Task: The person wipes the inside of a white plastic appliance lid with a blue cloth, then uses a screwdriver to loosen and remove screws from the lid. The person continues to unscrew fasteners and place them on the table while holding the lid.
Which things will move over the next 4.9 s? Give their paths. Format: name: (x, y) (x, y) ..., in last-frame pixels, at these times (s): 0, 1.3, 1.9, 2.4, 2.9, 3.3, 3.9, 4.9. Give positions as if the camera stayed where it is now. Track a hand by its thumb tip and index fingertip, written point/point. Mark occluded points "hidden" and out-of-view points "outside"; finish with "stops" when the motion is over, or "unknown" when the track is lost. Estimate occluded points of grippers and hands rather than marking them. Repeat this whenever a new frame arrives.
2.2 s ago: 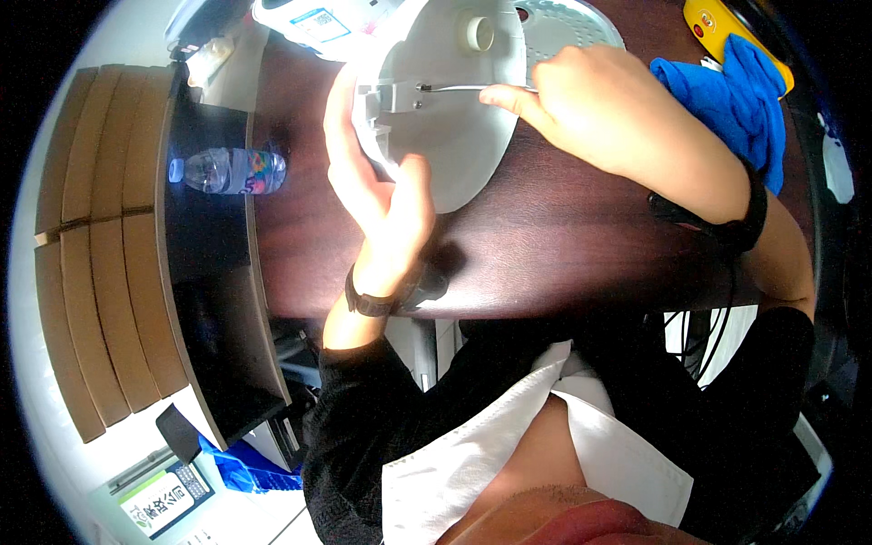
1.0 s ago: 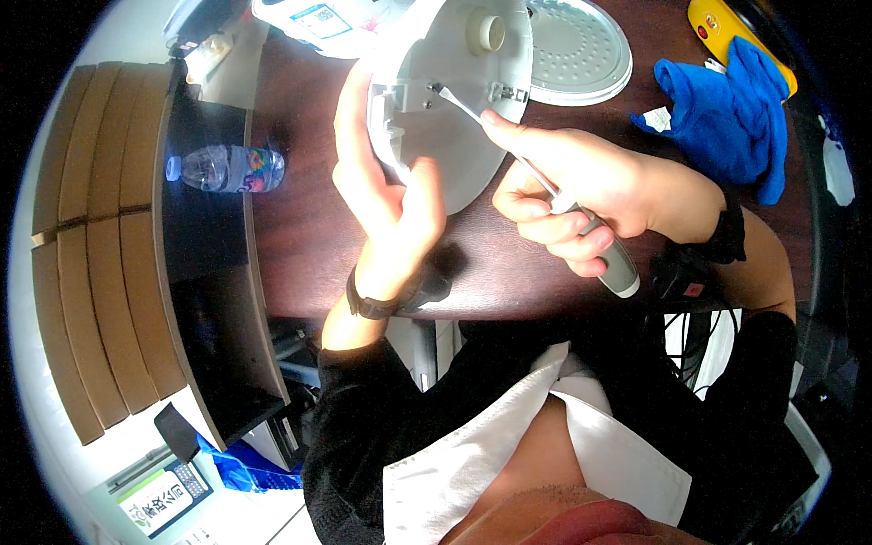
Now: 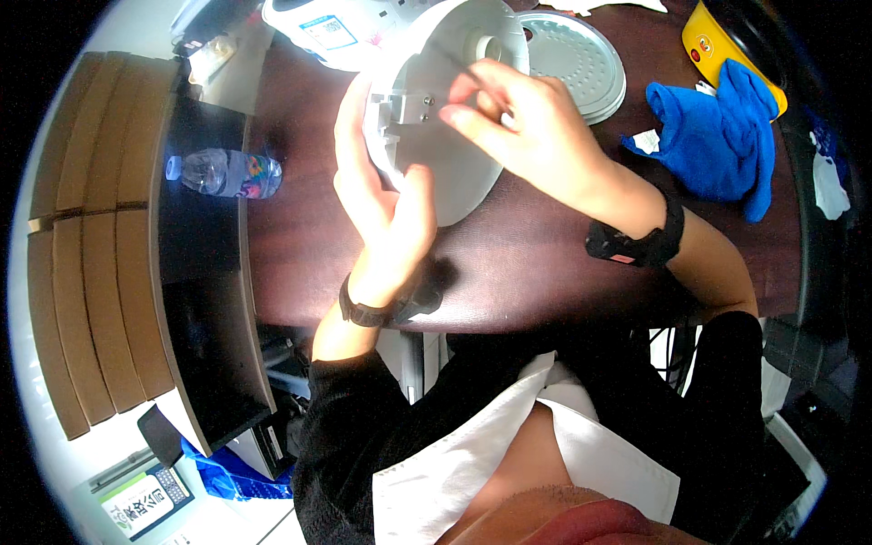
white plastic appliance lid: (439, 109) (444, 107) (439, 108) (432, 115) (426, 110) (424, 111) (417, 109) (405, 107)
grey-handled screwdriver: (501, 112) (445, 118) (531, 97) (641, 145) (516, 174) (487, 178) (491, 188) (494, 183)
small metal screw: (426, 101) hidden hidden hidden hidden (608, 142) stops
small metal screw: (425, 117) hidden (415, 111) (393, 105) (394, 106) (395, 109) (394, 114) (404, 112)
left hand: (415, 159)/(362, 73) (416, 156)/(356, 76) (400, 154)/(348, 73) (374, 138)/(336, 75) (378, 137)/(342, 78) (384, 144)/(342, 75) (391, 156)/(333, 83) (386, 158)/(340, 84)
right hand: (450, 115)/(468, 107) (437, 119)/(446, 96) (502, 107)/(519, 101) (620, 143)/(638, 152) (501, 142)/(513, 183) (468, 144)/(482, 186) (469, 149)/(490, 194) (464, 150)/(491, 192)

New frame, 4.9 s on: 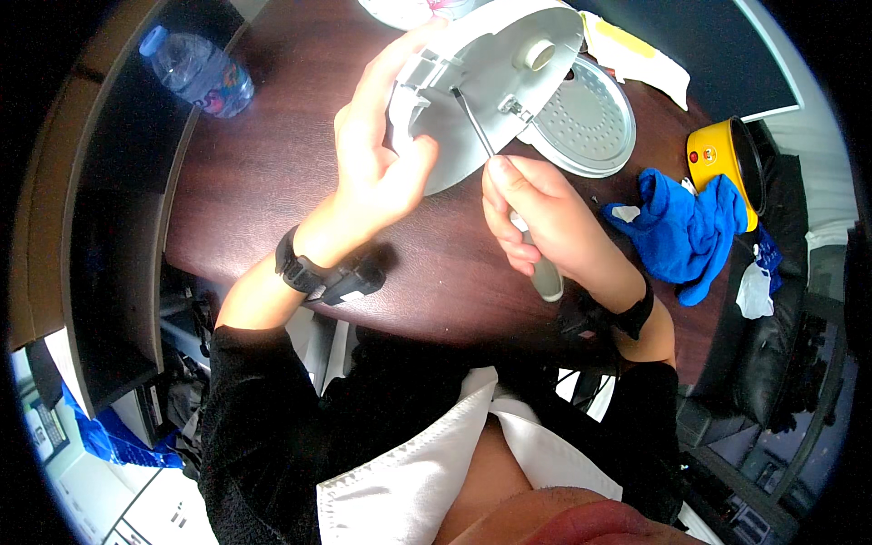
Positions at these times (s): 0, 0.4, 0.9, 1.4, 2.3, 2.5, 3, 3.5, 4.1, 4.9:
white plastic appliance lid: (480, 90) (482, 89) (459, 103) (449, 68) (437, 47) (438, 51) stops
grey-handled screwdriver: (510, 202) (511, 197) (488, 213) (487, 208) (453, 170) (453, 179) (452, 174) (439, 127) (455, 117) (456, 179)
small metal screw: (454, 90) (451, 85) (413, 113) (394, 88) (393, 74) (392, 79) (388, 82) (387, 84) (394, 87) (397, 82)
left hand: (420, 128)/(432, 26) (435, 121)/(426, 27) (380, 53)/(411, 58) (341, 76)/(368, 41) (370, 78)/(373, 45) (370, 89)/(375, 46) (366, 91)/(370, 50) (371, 91)/(370, 51) (379, 92)/(378, 54) (371, 85)/(372, 53)
right hand: (495, 157)/(501, 209) (498, 150)/(502, 202) (468, 170)/(477, 221) (468, 163)/(475, 213) (430, 123)/(440, 170) (427, 127)/(438, 176) (423, 133)/(434, 180) (435, 136)/(448, 151) (465, 129)/(474, 135) (431, 131)/(440, 181)

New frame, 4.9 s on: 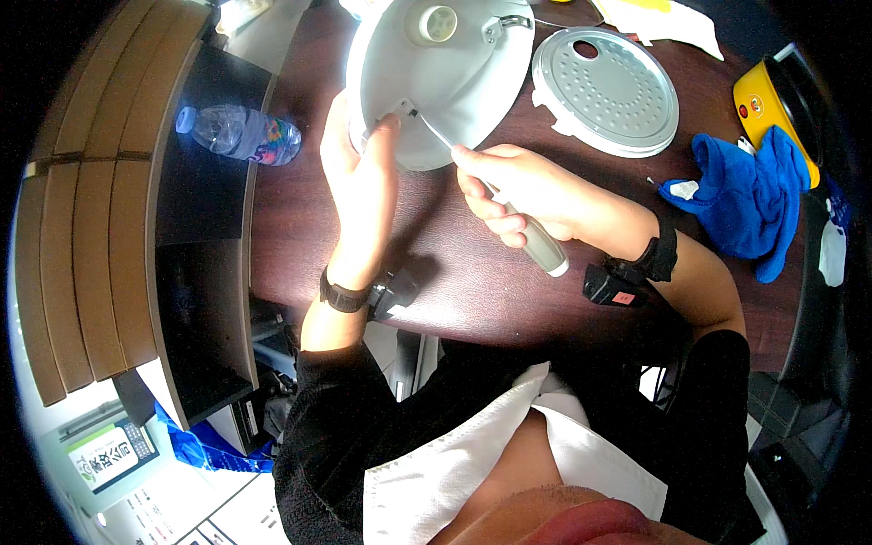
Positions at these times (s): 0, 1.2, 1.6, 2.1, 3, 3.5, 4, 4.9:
grey-handled screwdriver: (493, 191) (495, 195) (493, 133) (505, 195) (481, 135) (504, 194) (496, 137) (500, 198)
left hand: (392, 119)/(383, 89) (395, 129)/(388, 97) (397, 137)/(390, 98) (395, 130)/(386, 95) (397, 135)/(393, 101) (391, 136)/(385, 98) (398, 141)/(395, 104) (388, 134)/(385, 98)
right hand: (459, 150)/(479, 195) (459, 152)/(487, 201) (493, 145)/(515, 150) (469, 154)/(498, 203) (483, 145)/(515, 172) (464, 157)/(494, 203) (492, 145)/(516, 152) (461, 154)/(487, 202)

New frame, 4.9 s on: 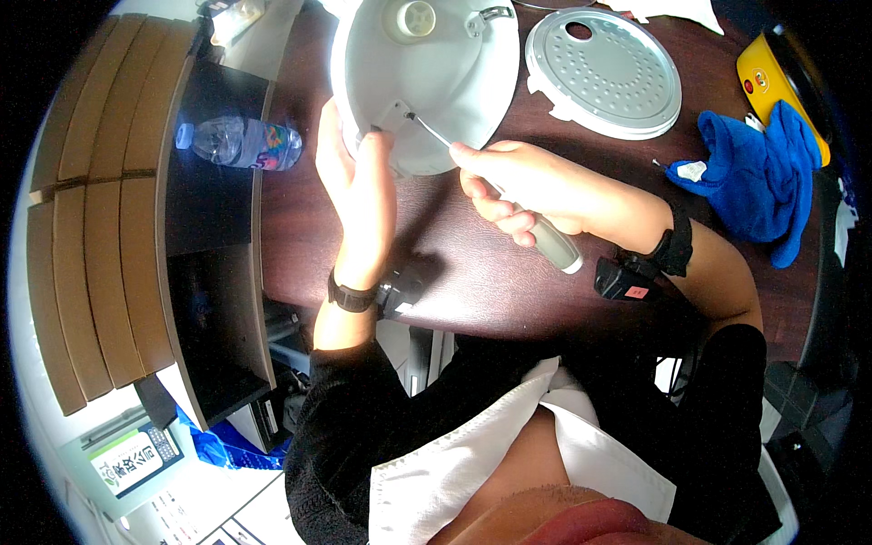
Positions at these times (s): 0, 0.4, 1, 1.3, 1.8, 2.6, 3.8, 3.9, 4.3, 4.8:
grey-handled screwdriver: (496, 189) (473, 140) (502, 184) (500, 189) (489, 126) (503, 188) (499, 187) (500, 186) (483, 139) (512, 167)
right hand: (453, 148)/(483, 195) (474, 153)/(505, 168) (459, 150)/(498, 196) (456, 148)/(498, 200) (487, 135)/(518, 147) (460, 150)/(498, 200) (457, 148)/(506, 203) (457, 148)/(507, 203) (473, 148)/(513, 166) (465, 135)/(515, 185)

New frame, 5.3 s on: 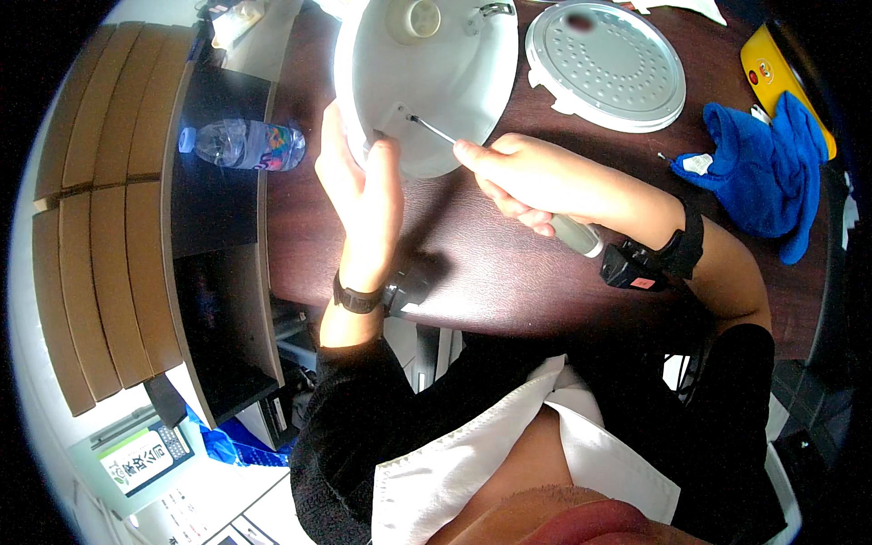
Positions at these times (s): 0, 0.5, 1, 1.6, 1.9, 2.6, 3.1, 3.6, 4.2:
grey-handled screwdriver: (504, 183) (482, 105) (506, 182) (507, 121) (480, 117) (470, 110) (467, 115) (636, 119) (684, 126)
small metal screw: (410, 117) (407, 118) (408, 116) (410, 119) (410, 121) (424, 134) hidden hidden (653, 153)
left hand: (379, 139)/(369, 98) (378, 136)/(370, 99) (376, 138)/(369, 97) (379, 140)/(371, 98) (389, 139)/(378, 103) (395, 135)/(381, 89) (397, 133)/(376, 91) (384, 134)/(376, 96) (383, 128)/(372, 90)
right hand: (459, 149)/(505, 195) (478, 121)/(531, 157) (459, 148)/(505, 198) (482, 134)/(526, 133) (440, 136)/(474, 141) (433, 116)/(460, 134) (426, 121)/(440, 122) (607, 128)/(617, 128) (665, 134)/(673, 141)

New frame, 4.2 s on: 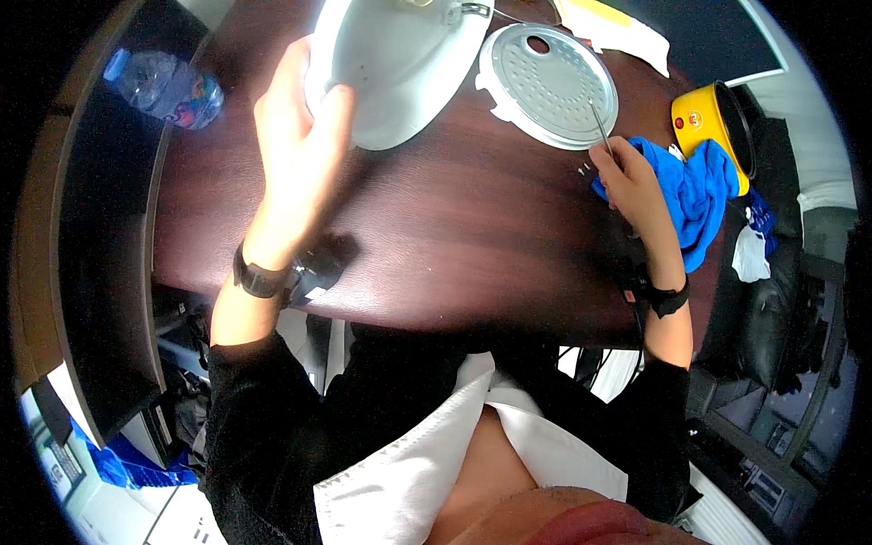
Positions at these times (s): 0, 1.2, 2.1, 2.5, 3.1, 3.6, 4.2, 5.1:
white plastic appliance lid: (398, 60) (457, 67) (369, 52) (373, 52) (386, 52) (381, 52) (378, 50) (385, 62)
grey-handled screwdriver: (609, 150) (589, 118) (479, 172) (473, 177) (473, 167) (450, 115) (485, 162) (463, 119)
left hand: (340, 88)/(343, 46) (343, 70)/(387, 56) (296, 82)/(328, 43) (308, 95)/(331, 44) (327, 120)/(341, 51) (327, 126)/(333, 51) (320, 117)/(335, 45) (316, 140)/(328, 70)
right hand: (591, 154)/(595, 160) (566, 97)/(544, 86) (467, 120)/(471, 165) (455, 124)/(467, 170) (446, 118)/(460, 162) (443, 124)/(462, 149) (454, 123)/(470, 162) (469, 133)/(488, 138)

